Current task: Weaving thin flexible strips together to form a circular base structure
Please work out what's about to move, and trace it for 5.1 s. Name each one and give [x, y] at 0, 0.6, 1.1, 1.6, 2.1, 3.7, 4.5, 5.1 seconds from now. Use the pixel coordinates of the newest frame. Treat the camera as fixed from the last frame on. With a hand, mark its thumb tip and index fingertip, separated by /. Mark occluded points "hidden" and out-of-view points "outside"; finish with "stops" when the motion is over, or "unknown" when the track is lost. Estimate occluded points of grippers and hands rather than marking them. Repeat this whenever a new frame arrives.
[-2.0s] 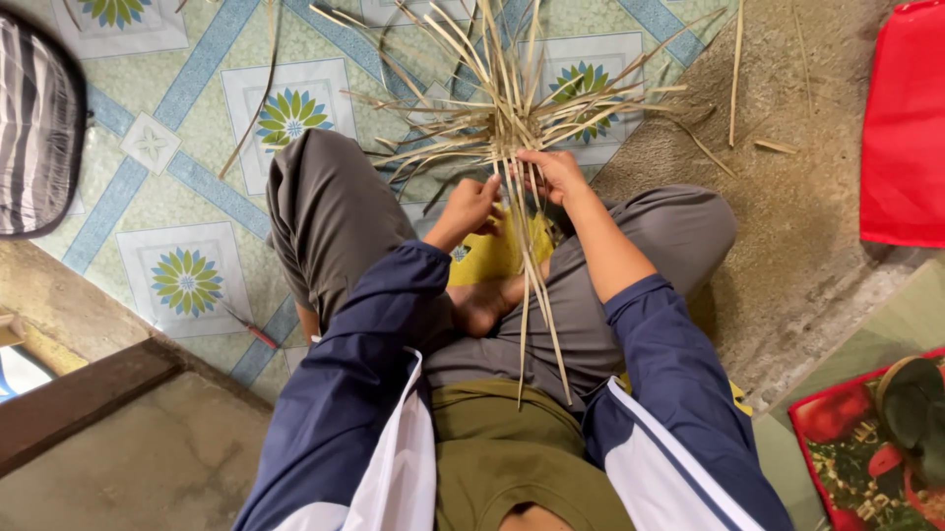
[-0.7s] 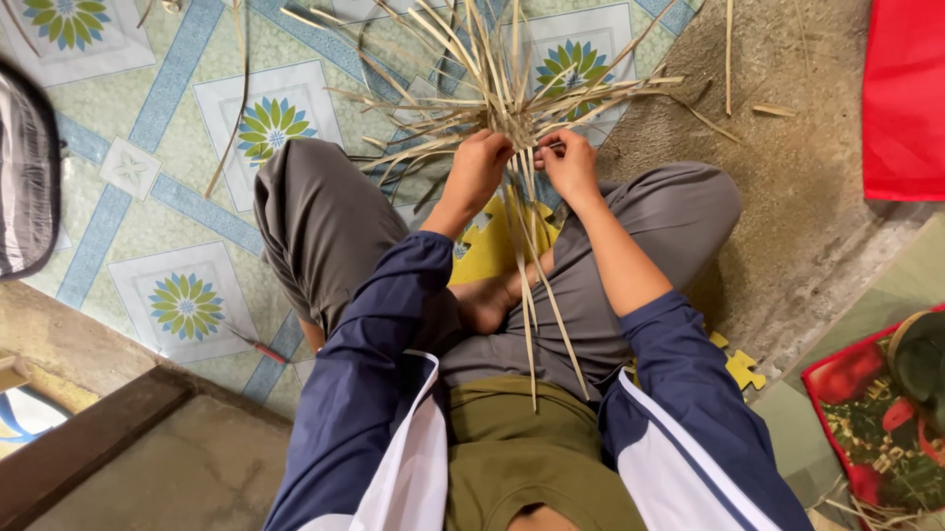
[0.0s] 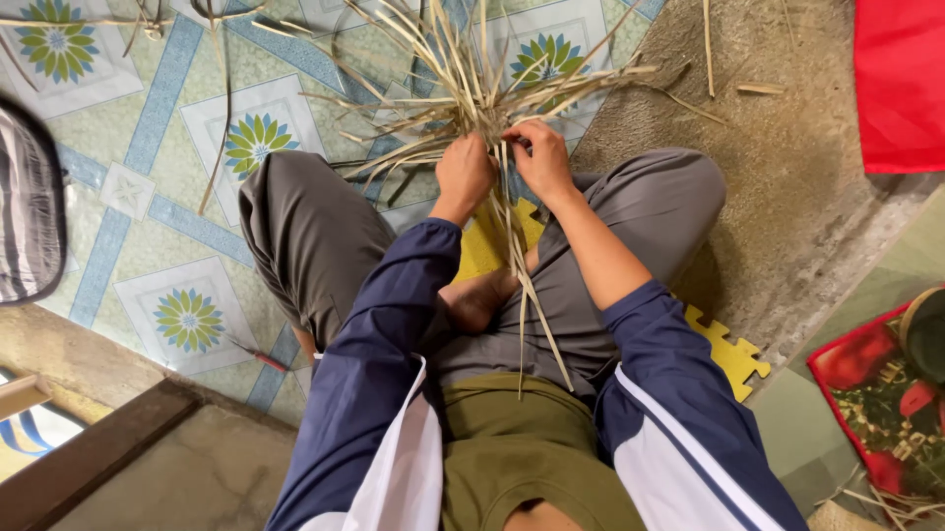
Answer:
left hand: [488, 158]/[478, 155] [480, 126]/[479, 131] [494, 123]/[495, 126] [491, 126]/[488, 129] [496, 120]/[495, 119] unknown

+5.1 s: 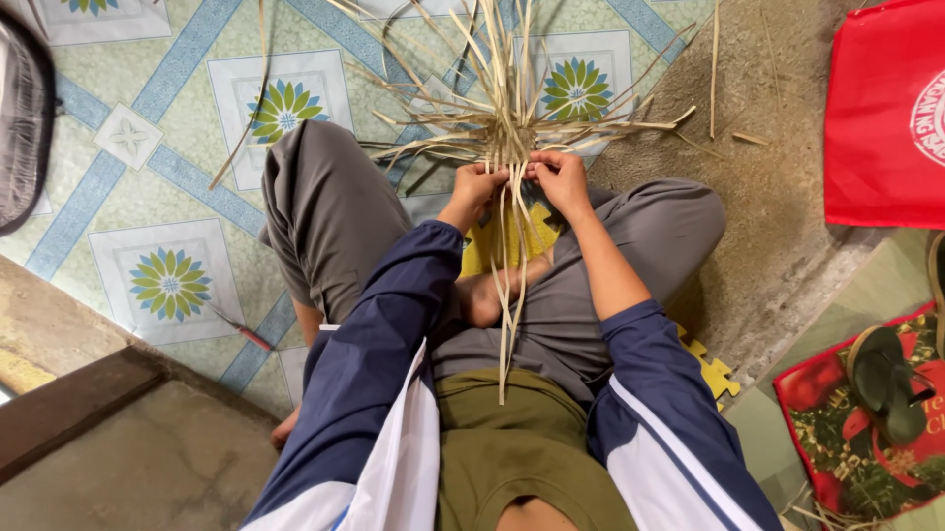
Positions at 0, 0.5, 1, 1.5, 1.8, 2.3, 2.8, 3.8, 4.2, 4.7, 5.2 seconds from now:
left hand: [513, 170]/[507, 170] [519, 176]/[508, 169] [507, 148]/[505, 152] [519, 140]/[517, 146] [499, 138]/[496, 141] [500, 144]/[488, 145] [497, 149]/[489, 152] [493, 144]/[490, 151] [494, 146]/[492, 150] [492, 146]/[492, 152] [496, 156]/[495, 160]
right hand: [535, 163]/[527, 153] [525, 167]/[526, 141] [518, 159]/[518, 140] [519, 159]/[514, 143] [513, 159]/[513, 143] [512, 159]/[513, 144] [510, 157]/[515, 147] [537, 148]/[544, 121] [535, 151]/[520, 144] [517, 158]/[529, 152] [527, 156]/[530, 138]

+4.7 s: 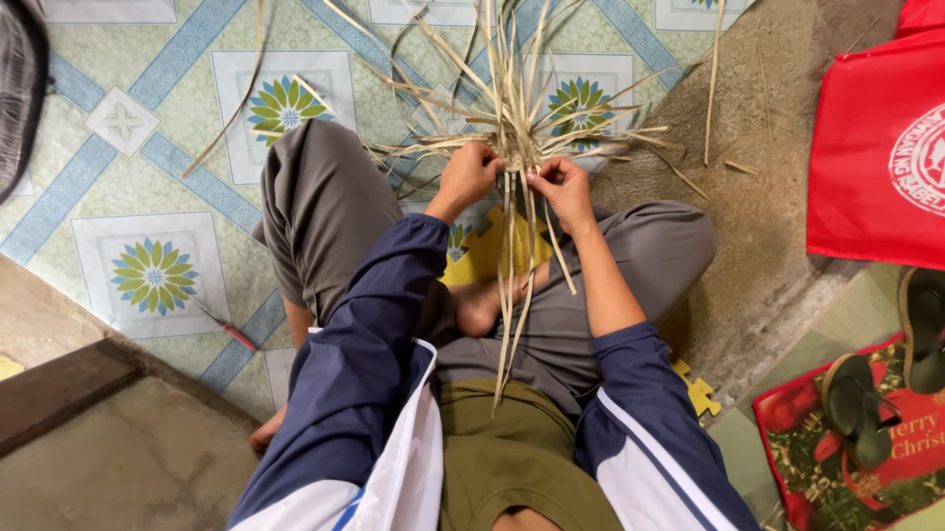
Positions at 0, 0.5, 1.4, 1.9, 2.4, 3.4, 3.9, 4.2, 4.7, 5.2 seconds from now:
left hand: [502, 161]/[501, 167] [504, 170]/[502, 174] [492, 173]/[487, 174] [497, 168]/[488, 170] [496, 167]/[488, 170] [497, 153]/[498, 155] [529, 114]/[513, 123] [529, 128]/[521, 131] [511, 160]/[510, 160] [513, 161]/[510, 167]
right hand: [525, 173]/[537, 169] [534, 172]/[539, 155] [532, 167]/[535, 155] [536, 168]/[541, 153] [540, 167]/[540, 157] [526, 173]/[528, 152] [529, 179]/[533, 168] [526, 174]/[533, 168] [523, 176]/[532, 167] [532, 177]/[532, 159]

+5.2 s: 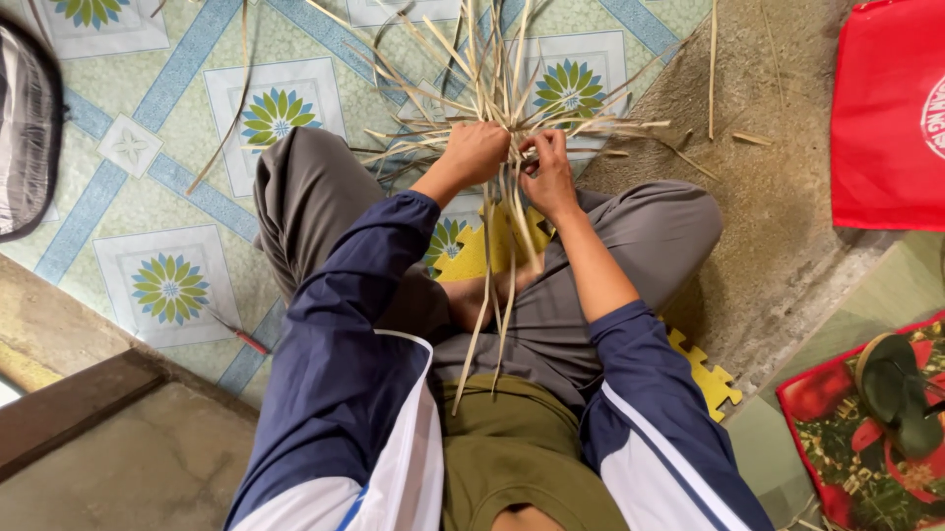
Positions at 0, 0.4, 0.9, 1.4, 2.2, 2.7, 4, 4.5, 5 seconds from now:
woven base of straw-colored strips: [511, 140] [510, 140] [511, 140] [506, 142] [499, 141] [503, 144] [494, 150] [500, 152] [504, 149]
left hand: [503, 153]/[500, 159] [502, 152]/[499, 158] [505, 155]/[503, 163] [490, 150]/[481, 156] [494, 159]/[487, 164] [491, 159]/[490, 163] [466, 136]/[463, 132] [482, 171]/[486, 163] [521, 182]/[504, 174]

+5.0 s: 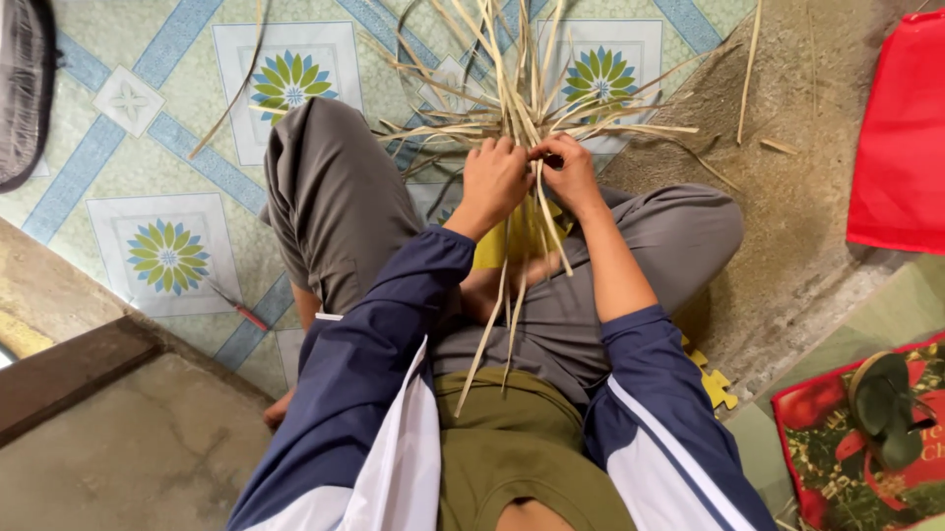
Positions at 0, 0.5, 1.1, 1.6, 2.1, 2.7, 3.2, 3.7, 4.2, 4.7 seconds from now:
left hand: [536, 171]/[520, 162] [530, 150]/[528, 149] [509, 158]/[505, 153] [509, 157]/[508, 153] [507, 156]/[504, 154] [510, 162]/[507, 161] stops
right hand: [532, 163]/[531, 154] [533, 161]/[534, 154] [529, 159]/[533, 151] [527, 157]/[532, 148] [540, 152]/[538, 135] [508, 150]/[509, 144] [509, 181]/[512, 172] [511, 182]/[513, 175] [516, 172]/[520, 168] [518, 171]/[519, 162]

